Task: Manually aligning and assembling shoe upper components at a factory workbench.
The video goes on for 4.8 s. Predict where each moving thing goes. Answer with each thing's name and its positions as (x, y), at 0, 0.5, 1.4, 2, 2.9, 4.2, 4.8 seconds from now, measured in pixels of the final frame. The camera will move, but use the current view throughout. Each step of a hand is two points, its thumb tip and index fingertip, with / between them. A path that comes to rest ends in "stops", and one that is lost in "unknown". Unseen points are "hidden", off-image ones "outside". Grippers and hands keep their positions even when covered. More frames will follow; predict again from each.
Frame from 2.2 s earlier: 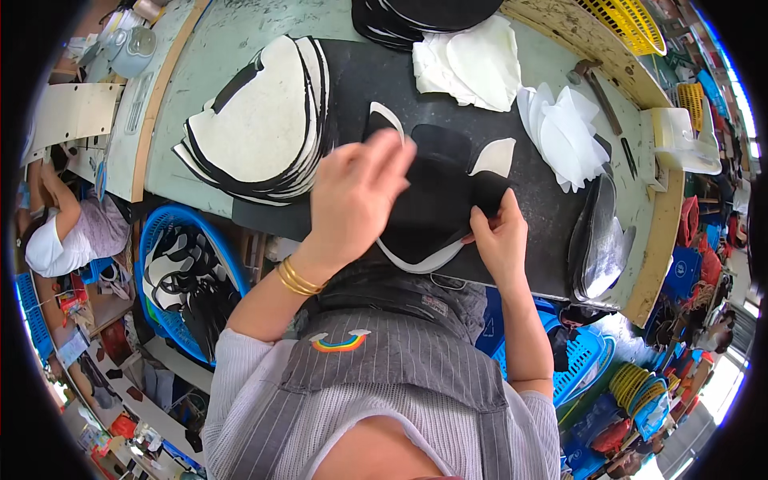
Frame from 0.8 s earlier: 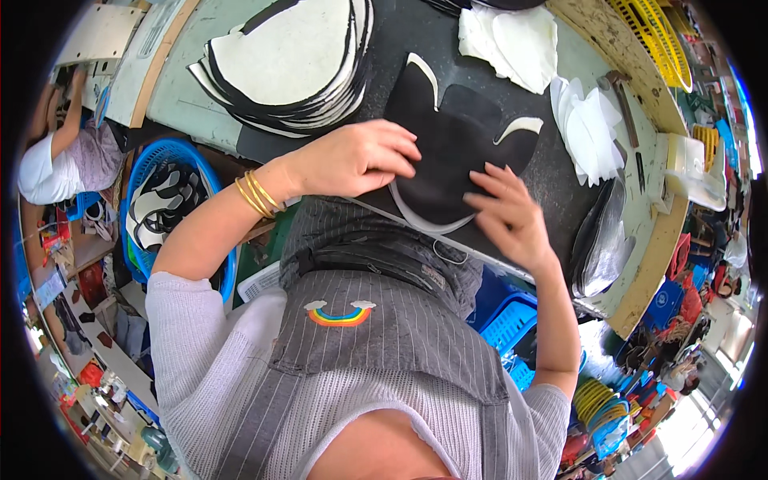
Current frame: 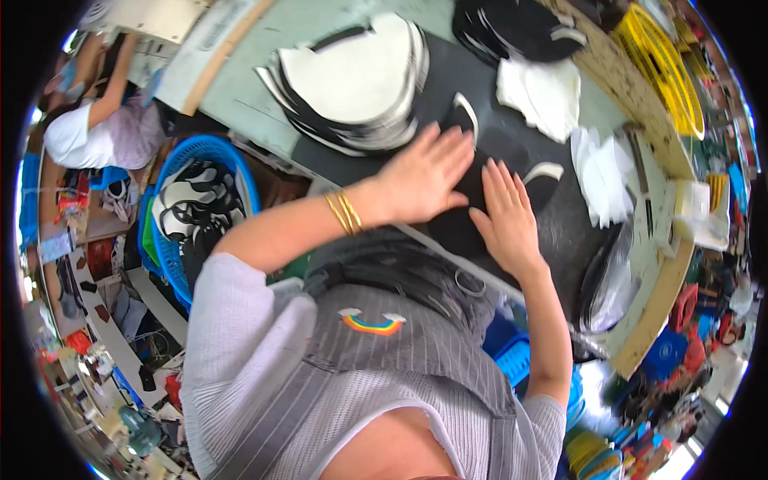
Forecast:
white and black shoe upper: (350, 74) (354, 73) (483, 193) (489, 196) stops
translucent white toe piece: hidden hidden hidden (616, 133) (518, 155) (503, 233) (459, 224)
left hand: (456, 201)/(467, 158) (382, 128)/(383, 103) (459, 254)/(450, 236) (577, 133)/(568, 124) (509, 172)/(510, 167) (472, 233)/(467, 223) (436, 205)/(433, 195)
right hand: (475, 212)/(484, 175) (426, 122)/(426, 110) (522, 83)/(538, 92) (603, 165)/(609, 156) (525, 178)/(531, 163) (523, 225)/(515, 212) (483, 232)/(485, 228)

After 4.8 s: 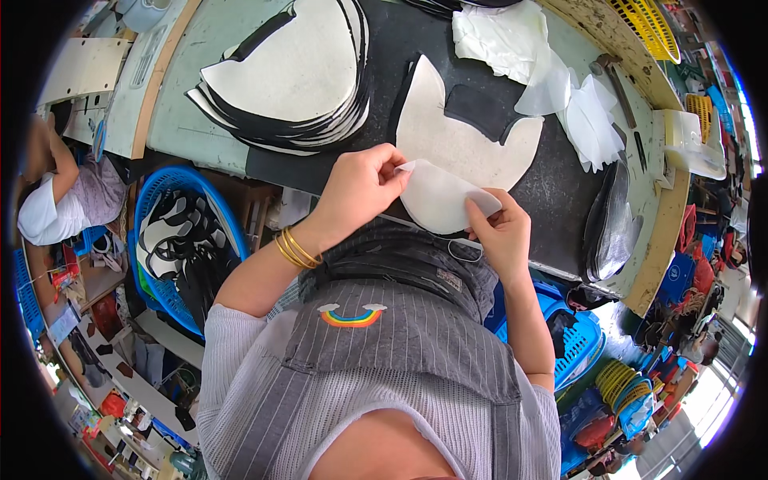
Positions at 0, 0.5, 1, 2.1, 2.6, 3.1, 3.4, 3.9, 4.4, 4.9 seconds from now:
translucent white toe piece: hidden (596, 131) (658, 117) (462, 213) (476, 215) stops
black fabric lining piece: (614, 228) (614, 228) (614, 228) (614, 228) (620, 230) (571, 172) (511, 160) (481, 129) (488, 163) (511, 233)
left hand: (412, 183)/(406, 172) (448, 261)/(469, 204) (571, 171)/(567, 130) (422, 183)/(435, 153) (470, 261)/(476, 207) (537, 218)/(533, 204) (515, 193)/(526, 187) (529, 204)/(534, 192) (484, 167)/(494, 183) (526, 302)/(539, 288)
right hand: (469, 201)/(470, 195) (587, 163)/(595, 160) (654, 132)/(655, 137) (480, 196)/(487, 176) (606, 252)/(610, 247) (552, 201)/(562, 197) (528, 212)/(539, 189) (516, 221)/(523, 213) (489, 210)/(495, 202) (552, 306)/(517, 283)

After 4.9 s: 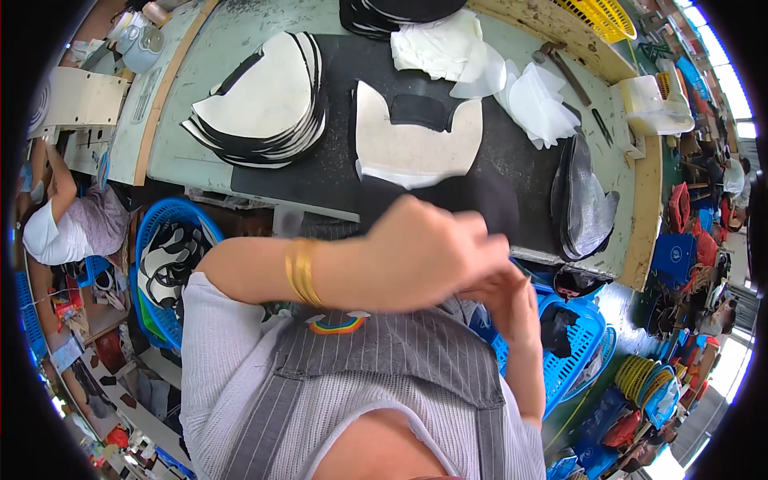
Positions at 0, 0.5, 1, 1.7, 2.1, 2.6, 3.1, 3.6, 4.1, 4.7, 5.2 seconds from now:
white and black shoe upper: (415, 154) (415, 154) (415, 154) (415, 154) (415, 154) (415, 154) (415, 154) (415, 154) (415, 154) (429, 180) outside
black fabric lining piece: (456, 206) (426, 212) (416, 163) (415, 165) (417, 164) (415, 161) (415, 168) (417, 173) (417, 173) (429, 188) outside
left hand: (479, 266)/(491, 251) (385, 170)/(403, 167) (375, 138)/(369, 118) (379, 141)/(375, 101) (376, 216)/(397, 181) (385, 207)/(403, 183) (385, 218)/(406, 206) (373, 132)/(387, 110) (404, 179)/(397, 120) (402, 195)/(389, 138) (291, 150)/(282, 115)
right hand: (521, 279)/(482, 263) (489, 195)/(454, 180) (457, 163)/(457, 151) (453, 163)/(458, 152) (486, 149)/(499, 128) (451, 203)/(435, 177) (455, 214)/(441, 209) (406, 175)/(387, 158) (434, 182)/(434, 138) (458, 189)/(465, 173) outside/(425, 4)

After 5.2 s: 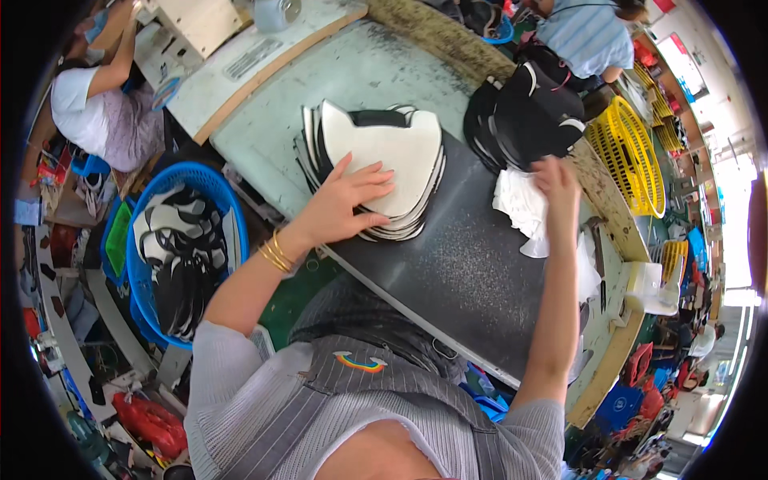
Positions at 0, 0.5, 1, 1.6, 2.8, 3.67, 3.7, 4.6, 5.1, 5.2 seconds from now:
translucent white toe piece: (535, 244) (535, 244) (535, 244) (575, 235) (508, 302) (516, 293) (515, 294) (523, 315) (529, 305) (525, 305)
white and black shoe upper: (384, 158) (379, 154) (392, 48) (482, 299) stops
left hand: (383, 224)/(391, 188) (393, 218)/(389, 199) (348, 48)/(352, 51) (530, 267)/(530, 242) (476, 310)/(462, 300) (503, 298)/(516, 286) (503, 299)/(515, 288) (507, 314)/(516, 306) (508, 314)/(520, 300) (505, 309)/(515, 298)
right hand: (550, 159)/(541, 158) (447, 185)/(439, 178) (398, 196)/(409, 183) (569, 252)/(576, 245) (489, 317)/(506, 319) (510, 309)/(523, 296) (510, 311)/(523, 298) (521, 316)/(535, 314) (521, 311)/(530, 306) (514, 314)/(524, 307)

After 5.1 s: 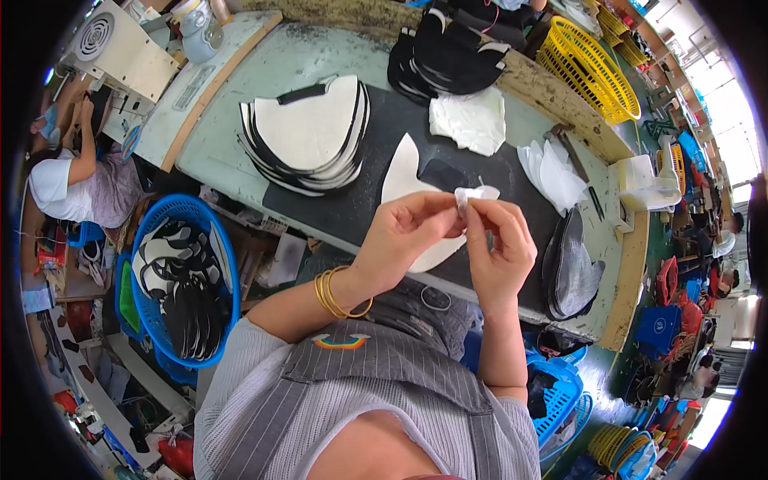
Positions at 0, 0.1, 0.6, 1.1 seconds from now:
right hand: (469, 214)/(474, 204) (463, 220)/(468, 207) (459, 222)/(461, 205) (502, 219)/(511, 214)

